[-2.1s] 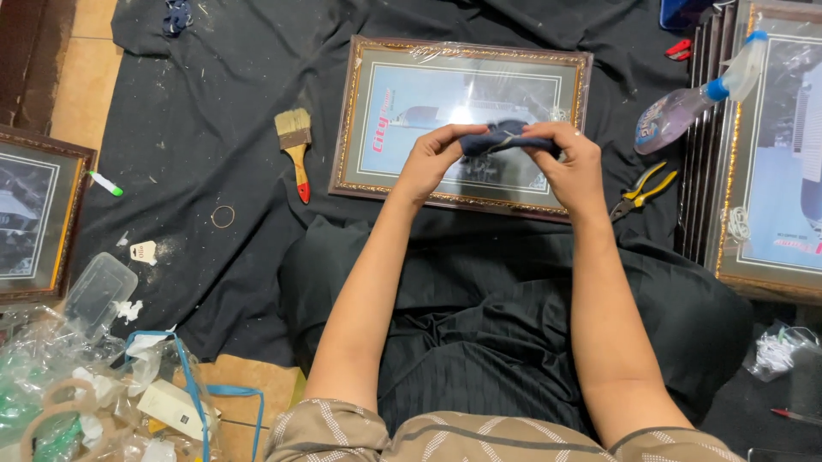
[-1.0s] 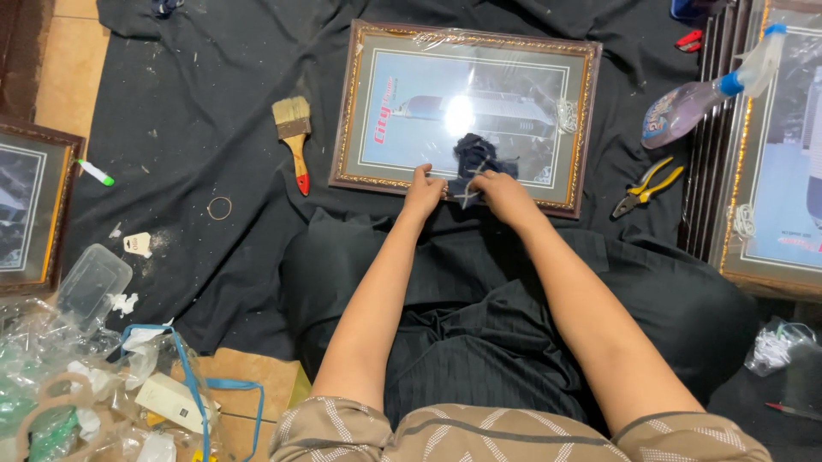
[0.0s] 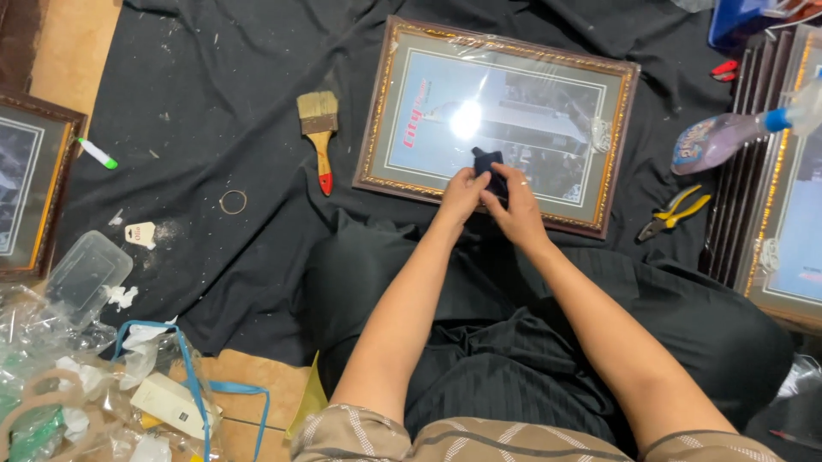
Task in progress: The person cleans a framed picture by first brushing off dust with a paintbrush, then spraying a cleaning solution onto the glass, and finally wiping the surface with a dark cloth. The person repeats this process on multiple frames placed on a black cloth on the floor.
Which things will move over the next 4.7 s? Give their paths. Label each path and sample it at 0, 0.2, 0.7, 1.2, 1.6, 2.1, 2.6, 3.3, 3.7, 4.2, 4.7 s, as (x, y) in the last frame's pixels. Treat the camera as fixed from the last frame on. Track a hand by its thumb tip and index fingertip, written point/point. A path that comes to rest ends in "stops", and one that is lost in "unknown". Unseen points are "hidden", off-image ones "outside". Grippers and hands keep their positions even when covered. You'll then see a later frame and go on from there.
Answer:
dark navy wiping cloth: (489, 173) (491, 170) (479, 155) (431, 157) (392, 158) (390, 136) (576, 175) (585, 153) (590, 140) (411, 108) (548, 109)
left hand: (489, 172)/(486, 173) (479, 151)/(490, 165) (329, 108)/(336, 108) (338, 102)/(348, 99) (340, 101)/(349, 97) (349, 106)/(357, 103) (380, 112)/(377, 115) (397, 105)/(380, 110) (397, 107)/(378, 111) (395, 103)/(377, 110) (391, 100)/(376, 106)
right hand: (482, 193)/(493, 166) (500, 171)/(504, 145) (467, 178)/(465, 152) (383, 146)/(361, 137) (368, 173)/(357, 170) (381, 147)/(365, 134) (570, 191)/(572, 163) (408, 147)/(387, 132) (592, 164)/(585, 135) (410, 130)/(396, 112) (558, 127)/(542, 114)

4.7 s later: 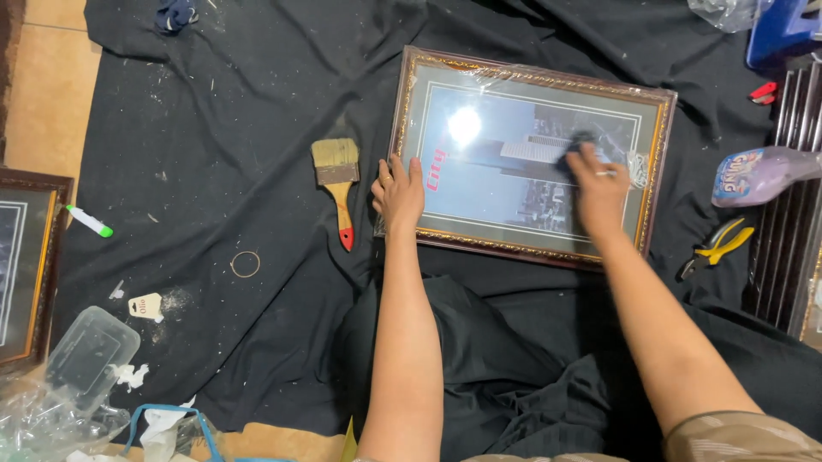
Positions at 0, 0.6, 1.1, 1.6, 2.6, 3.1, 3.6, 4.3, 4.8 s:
dark navy wiping cloth: (579, 151) (425, 121) (605, 117) (504, 86) (660, 114) (650, 99) (635, 174) (616, 167) (595, 131)
left hand: (415, 158)/(394, 159) (412, 156)/(393, 157) (411, 157)/(392, 158) (409, 153)/(390, 156) (402, 160)/(388, 157) (411, 162)/(390, 156) (412, 168)/(391, 160) (421, 180)/(394, 161) (424, 175)/(394, 161)
right hand: (590, 170)/(572, 157) (426, 144)/(413, 124) (624, 125)/(604, 112) (507, 112)/(497, 85) (671, 143)/(657, 106) (649, 131)/(647, 95) (636, 207)/(635, 173) (608, 195)/(611, 166) (608, 160)/(588, 133)

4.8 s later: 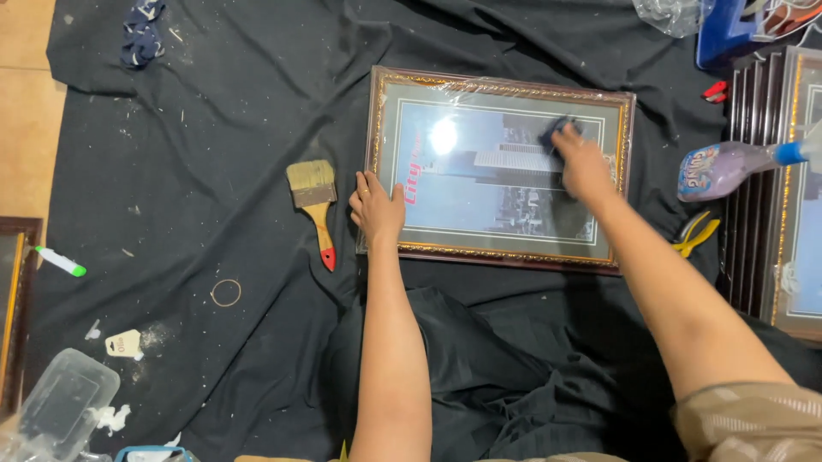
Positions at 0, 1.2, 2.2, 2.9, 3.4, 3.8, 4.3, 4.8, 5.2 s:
dark navy wiping cloth: (560, 133) (474, 222) (413, 242) (426, 120) (407, 92) (394, 71) (490, 100) (568, 125) (389, 157)
left hand: (398, 187)/(368, 175) (394, 187)/(368, 179) (390, 184)/(370, 179) (383, 177)/(374, 179) (372, 172)/(371, 177) (374, 169)/(372, 176) (376, 176)/(371, 179) stops
right hand: (575, 160)/(554, 135) (495, 245)/(468, 230) (420, 263)/(399, 255) (438, 147)/(417, 123) (395, 215)/(384, 212) (403, 87)/(386, 70) (502, 118)/(479, 100) (565, 154)/(566, 121) (407, 183)/(383, 163)

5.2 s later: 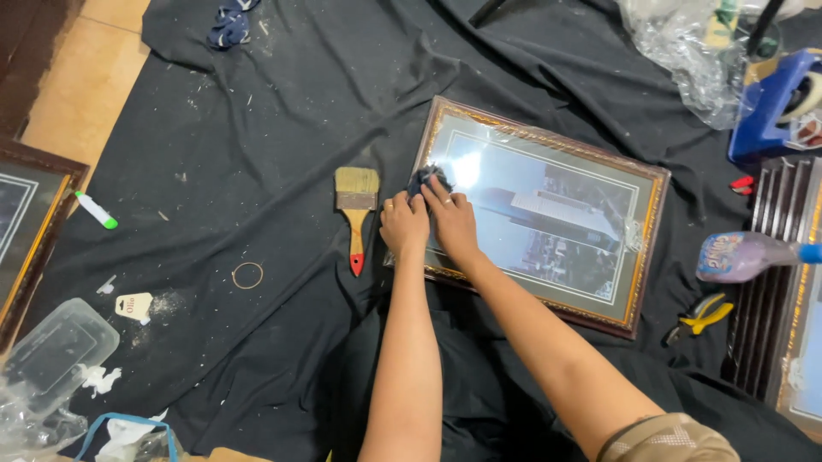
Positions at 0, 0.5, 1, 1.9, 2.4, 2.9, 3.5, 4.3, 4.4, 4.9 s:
dark navy wiping cloth: (430, 182) (633, 264) (548, 287) (442, 223) (442, 240) (594, 314) (451, 260) (611, 288) (614, 280) (415, 193)
left hand: (416, 198)/(406, 198) (425, 220)/(409, 209) (538, 292)/(537, 277) (429, 243)/(438, 243) (448, 256)/(446, 233) (604, 322)/(611, 320) (452, 260)/(457, 259) (645, 309)/(641, 303) (627, 300)/(647, 292) (411, 215)/(420, 192)
right hand: (441, 210)/(423, 186) (629, 294)/(628, 263) (561, 287)/(572, 246) (630, 299)/(620, 282) (637, 303)/(624, 284) (650, 303)/(638, 284) (641, 297)/(630, 282) (656, 284)/(645, 273) (653, 284)/(644, 273) (640, 283)/(648, 271)

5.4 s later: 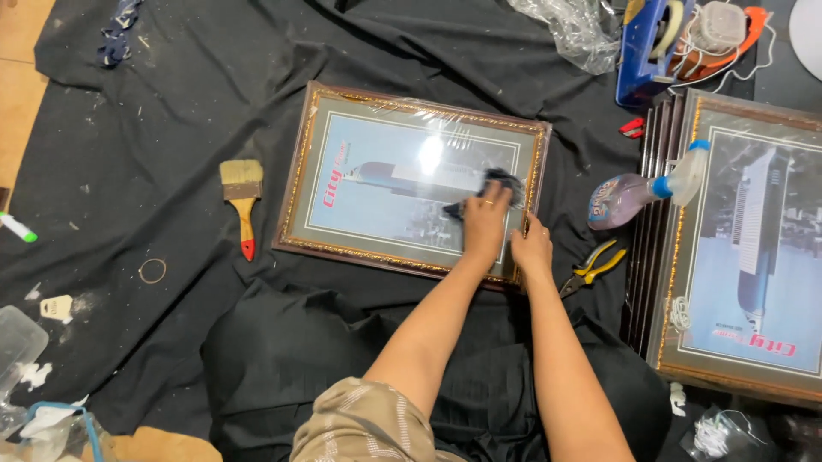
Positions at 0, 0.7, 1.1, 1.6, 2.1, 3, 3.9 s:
dark navy wiping cloth: (493, 190) (320, 144) (515, 172) (378, 118) (365, 113) (431, 126) (520, 182)
left hand: (495, 208)/(508, 190) (324, 157)/(328, 141) (524, 189)/(535, 171) (380, 131)/(394, 118) (374, 132)/(375, 110) (441, 134)/(449, 130) (521, 204)/(531, 178)

